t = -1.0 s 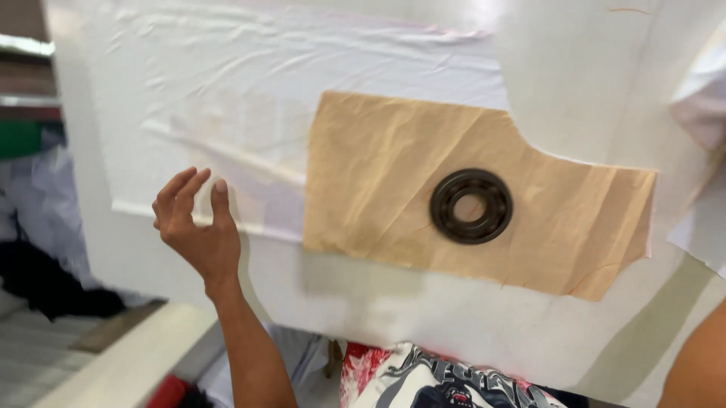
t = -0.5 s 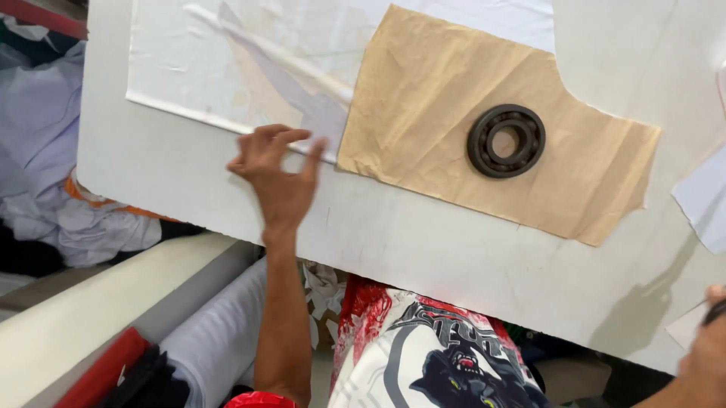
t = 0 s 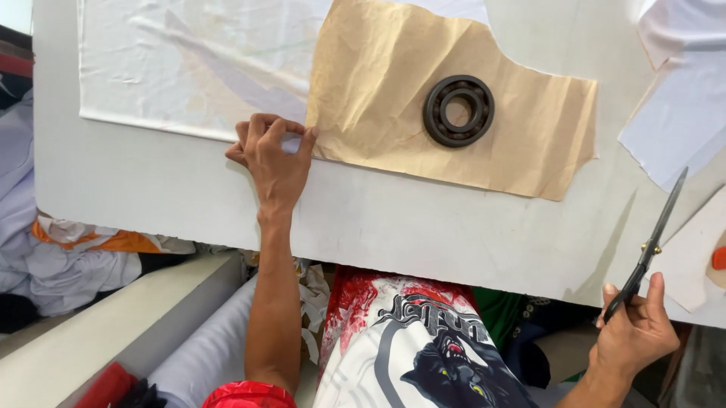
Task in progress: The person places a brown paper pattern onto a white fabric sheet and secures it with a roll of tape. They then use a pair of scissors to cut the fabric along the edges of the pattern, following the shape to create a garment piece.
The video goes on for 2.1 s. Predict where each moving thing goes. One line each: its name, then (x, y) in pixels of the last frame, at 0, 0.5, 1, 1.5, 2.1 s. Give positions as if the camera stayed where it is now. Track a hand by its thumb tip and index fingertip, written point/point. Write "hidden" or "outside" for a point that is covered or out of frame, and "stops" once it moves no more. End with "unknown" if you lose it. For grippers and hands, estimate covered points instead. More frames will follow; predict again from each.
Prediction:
black tailor scissors: (649, 249) (654, 182) (613, 80) (583, 42) (578, 39)
left hand: (315, 134)/(304, 139) (420, 87)/(409, 68) (418, 56)/(381, 20) stops
right hand: (609, 282)/(660, 274) (644, 237)/(670, 199) (656, 111)/(628, 85) (638, 60)/(601, 42) (635, 62)/(602, 32)

